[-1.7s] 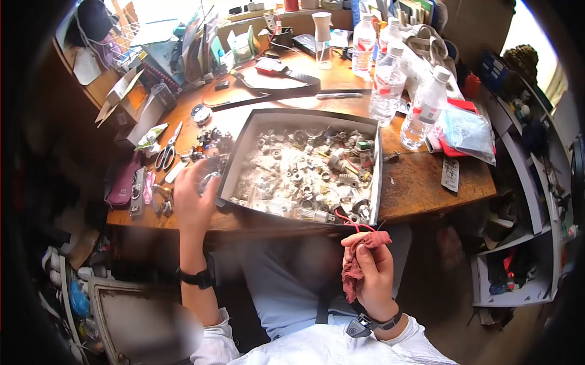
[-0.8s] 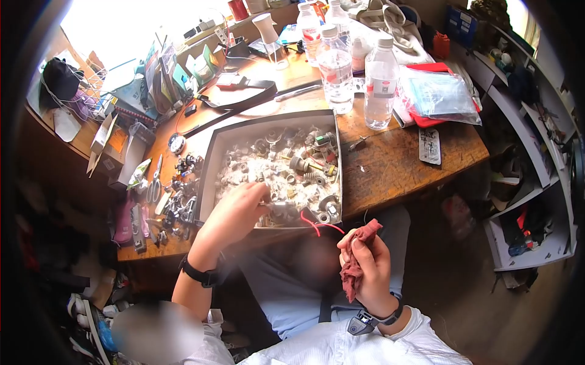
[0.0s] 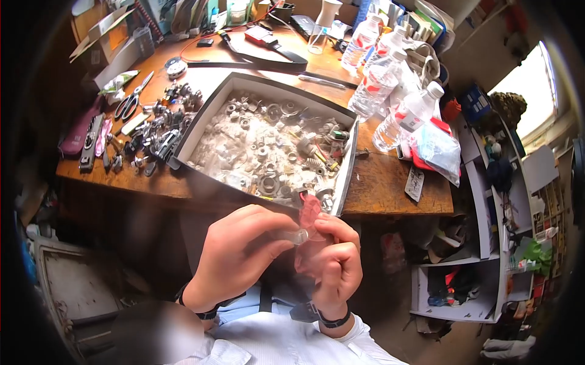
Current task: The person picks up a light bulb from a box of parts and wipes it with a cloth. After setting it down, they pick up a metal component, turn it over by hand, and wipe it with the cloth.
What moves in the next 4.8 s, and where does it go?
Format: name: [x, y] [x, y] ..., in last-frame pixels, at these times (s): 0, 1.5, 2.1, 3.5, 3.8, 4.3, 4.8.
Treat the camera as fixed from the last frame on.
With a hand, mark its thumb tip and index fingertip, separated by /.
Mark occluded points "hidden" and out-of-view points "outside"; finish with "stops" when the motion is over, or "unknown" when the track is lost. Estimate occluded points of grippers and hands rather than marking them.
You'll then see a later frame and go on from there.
red cloth: [309, 224] [287, 274] hidden [247, 230] [249, 231] [247, 233] [242, 247]
halogen light bulb with metal base: [291, 236] [275, 247] [255, 248] [278, 268] [282, 274] [271, 276] [286, 286]
left hand: [286, 246]/[289, 227] [283, 258]/[290, 238] [271, 261]/[270, 240] [278, 273]/[267, 253] [279, 280]/[273, 260] [255, 278]/[276, 248] [270, 275]/[285, 279]
right hand: [319, 278]/[315, 249] [311, 235]/[290, 245] [281, 246]/[272, 218] [287, 264]/[264, 229] [294, 262]/[265, 249] [291, 269]/[273, 261] [288, 264]/[276, 265]

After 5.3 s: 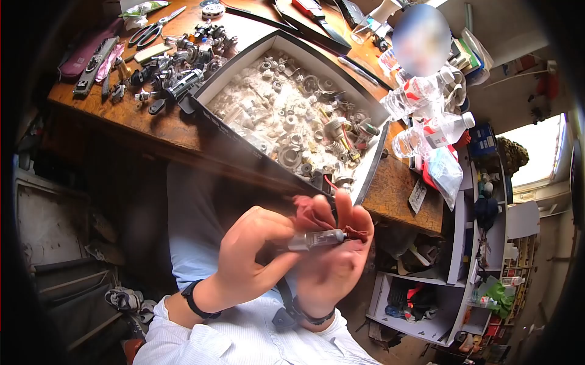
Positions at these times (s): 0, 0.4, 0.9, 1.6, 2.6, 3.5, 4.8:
red cloth: [320, 217] [329, 232] [330, 239] [340, 235] [352, 250] [350, 248] [299, 278]
halogen light bulb with metal base: [315, 240] [325, 240] [310, 253] [300, 241] [296, 252] [285, 250] [272, 244]
left hand: [300, 251]/[289, 232] [300, 255]/[297, 237] [296, 247]/[298, 251] [288, 247]/[284, 230] [297, 262]/[286, 267] [275, 247]/[282, 264] [253, 261]/[261, 259]
right hand: [357, 258]/[360, 203] [340, 246]/[337, 209] [358, 248]/[377, 205] [329, 244]/[323, 220] [354, 257]/[327, 250] [343, 252]/[318, 237] [261, 259]/[287, 256]

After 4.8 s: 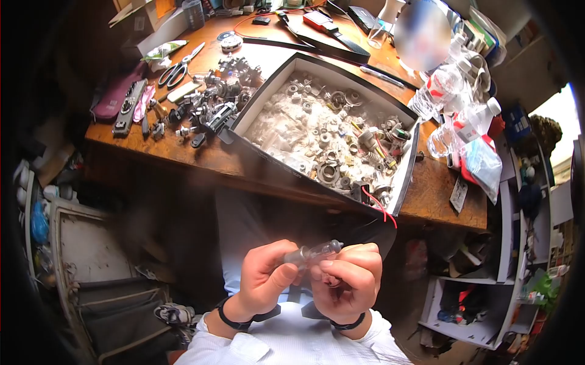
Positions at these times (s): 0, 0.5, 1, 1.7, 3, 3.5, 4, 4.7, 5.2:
red cloth: [335, 283] [352, 280] [353, 275] [346, 276] [339, 279] [341, 281] [340, 279] [341, 286] [354, 280]
halogen light bulb with metal base: [311, 255] [315, 250] [319, 273] [311, 275] [305, 298] [306, 298] [305, 297] [305, 305] [298, 287]
left hand: [293, 269]/[302, 268] [300, 268]/[306, 261] [314, 295]/[304, 273] [281, 271]/[298, 283] [296, 317]/[308, 289] [298, 311]/[299, 289] [298, 307]/[300, 287] [291, 324]/[307, 296] [296, 292]/[301, 274]
right hand: [301, 268]/[322, 264] [314, 265]/[326, 257] [315, 282]/[332, 254] [312, 283]/[319, 270] [317, 299]/[324, 284] [312, 302]/[327, 287] [310, 298]/[322, 285] [313, 305]/[326, 293] [339, 287]/[356, 271]

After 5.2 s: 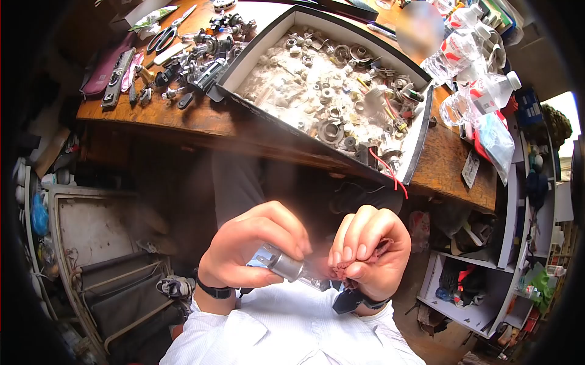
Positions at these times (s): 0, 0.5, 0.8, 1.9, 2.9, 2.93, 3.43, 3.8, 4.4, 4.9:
red cloth: [358, 263] [351, 259] [352, 254] hidden [328, 222] [329, 222] [326, 214] [329, 222] [322, 234] [330, 226]
halogen light bulb with metal base: [291, 268] [299, 253] [309, 243] [306, 220] [307, 225] [307, 225] [307, 226] [302, 220] [309, 217] [307, 216]
left hand: [288, 274]/[295, 253] [307, 281]/[313, 245] [309, 259]/[320, 236] [301, 233]/[314, 196] [296, 242]/[299, 214] [296, 241]/[301, 214] [301, 242]/[313, 215] [292, 232]/[307, 210] [300, 237]/[305, 199] [300, 230]/[316, 200]
right hand: [340, 271]/[361, 251] [310, 267]/[334, 258] [309, 257]/[333, 249] [305, 243]/[317, 234] [317, 258]/[316, 240] [317, 258]/[316, 240] [314, 253]/[306, 241] [327, 245]/[326, 232] [317, 245]/[309, 235] [328, 250]/[328, 242]

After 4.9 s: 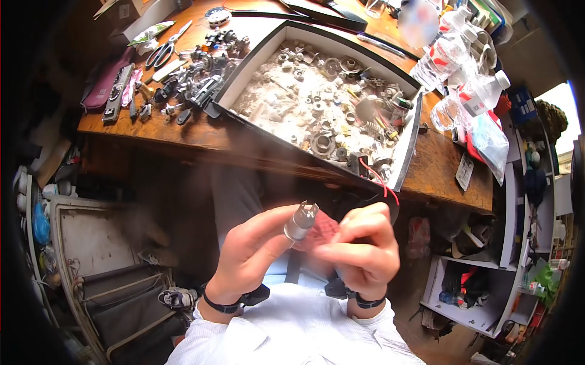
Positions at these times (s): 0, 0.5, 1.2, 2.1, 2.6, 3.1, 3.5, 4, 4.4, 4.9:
red cloth: [320, 233] [319, 235] [317, 222] [344, 249] [332, 251] [317, 209] [323, 230] [320, 206] [324, 223] [333, 233]
halogen light bulb with metal base: [299, 224] [297, 232] [300, 247] [315, 239] [307, 219] [307, 222] [295, 214] [294, 218] [302, 228] [309, 235]
left hand: [293, 238]/[308, 209] [278, 240]/[318, 206] [276, 260]/[307, 222] [285, 244]/[309, 220] [294, 235]/[306, 203] [297, 229]/[310, 203] [294, 229]/[297, 192] [302, 237]/[296, 204] [308, 243]/[308, 206] [309, 248]/[317, 216]
right hand: [319, 256]/[318, 247] [303, 255]/[303, 244] [332, 235]/[329, 234] [326, 247]/[326, 238] [353, 233]/[350, 223] [321, 231]/[320, 215] [330, 229]/[339, 218] [319, 224]/[318, 206] [336, 222]/[331, 210] [325, 242]/[336, 235]

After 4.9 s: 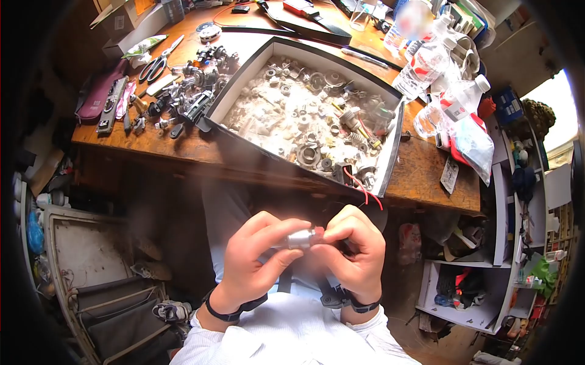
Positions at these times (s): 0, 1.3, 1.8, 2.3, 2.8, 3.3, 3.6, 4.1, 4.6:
red cloth: [320, 237] [330, 244] [311, 242] [291, 258] [297, 248] [302, 238] [305, 233] [306, 225] [330, 248]
halogen light bulb with metal base: [297, 240] [282, 232] [290, 237] [285, 235] [284, 240] [294, 241] [289, 236] [286, 224] [292, 248]
left hand: [298, 252]/[304, 222] [262, 232]/[297, 223] [269, 236]/[303, 229] [274, 239]/[297, 219] [286, 253]/[298, 224] [300, 256]/[307, 226] [290, 247]/[299, 220] [292, 235]/[293, 204] [271, 233]/[307, 240]
right hand: [313, 246]/[322, 238] [352, 224]/[358, 216] [309, 245]/[322, 235] [296, 249]/[300, 232] [295, 248]/[293, 232] [305, 250]/[304, 236] [303, 243]/[304, 233] [300, 235]/[303, 227] [349, 228]/[346, 221]

